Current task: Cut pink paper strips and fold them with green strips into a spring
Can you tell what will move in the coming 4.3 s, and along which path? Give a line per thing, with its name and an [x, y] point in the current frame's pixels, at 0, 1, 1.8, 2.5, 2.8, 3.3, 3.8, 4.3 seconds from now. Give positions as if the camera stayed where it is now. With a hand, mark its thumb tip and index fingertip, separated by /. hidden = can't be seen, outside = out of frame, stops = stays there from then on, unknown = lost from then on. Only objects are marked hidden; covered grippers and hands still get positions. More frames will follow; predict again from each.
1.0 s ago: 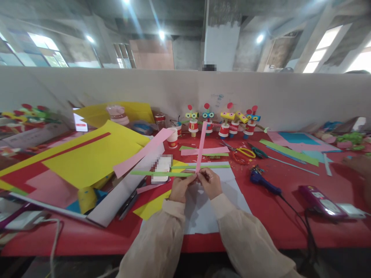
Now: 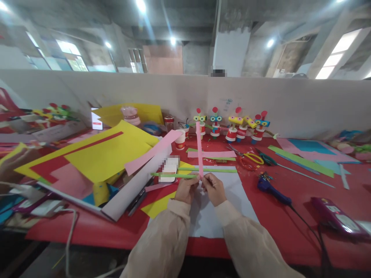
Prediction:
left hand: [201, 177]/[198, 178] [204, 178]/[203, 178] [203, 177]/[200, 175] [202, 176]/[201, 177] [204, 176]/[202, 173] [204, 176]/[202, 172] [205, 176]/[204, 174] [205, 177]/[204, 181]
right hand: [202, 178]/[204, 185] [204, 176]/[204, 179] [204, 176]/[203, 177] [205, 174]/[205, 175] [204, 175]/[204, 175] [202, 178]/[202, 175] [204, 175]/[204, 179] [204, 178]/[204, 179]

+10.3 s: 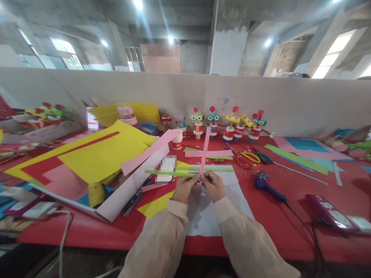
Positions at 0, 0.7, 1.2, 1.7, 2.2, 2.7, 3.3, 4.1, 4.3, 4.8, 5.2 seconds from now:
right hand: [200, 176]/[201, 180] [199, 177]/[200, 174] [201, 175]/[203, 178] [200, 175]/[201, 176] [201, 174]/[203, 176] [200, 176]/[201, 175] [200, 175]/[200, 181] [203, 173]/[203, 179] [206, 170]/[204, 177] [199, 177]/[199, 177] [199, 176]/[199, 175]

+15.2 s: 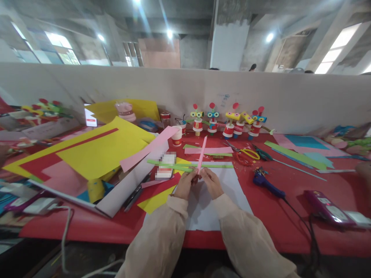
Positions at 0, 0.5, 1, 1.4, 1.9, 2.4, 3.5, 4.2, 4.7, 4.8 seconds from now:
left hand: [198, 169]/[194, 178] [201, 170]/[197, 178] [199, 171]/[199, 176] [200, 172]/[200, 174] [200, 170]/[200, 173] [199, 169]/[199, 174] [202, 174]/[200, 175] [203, 173]/[200, 177] [198, 169]/[197, 177] [198, 169]/[197, 175]
right hand: [202, 170]/[199, 179] [200, 171]/[201, 176] [202, 169]/[202, 171] [199, 172]/[202, 171] [200, 172]/[199, 173] [201, 171]/[199, 173] [202, 171]/[203, 174] [200, 173]/[200, 174] [202, 171]/[202, 173] [203, 170]/[204, 173]

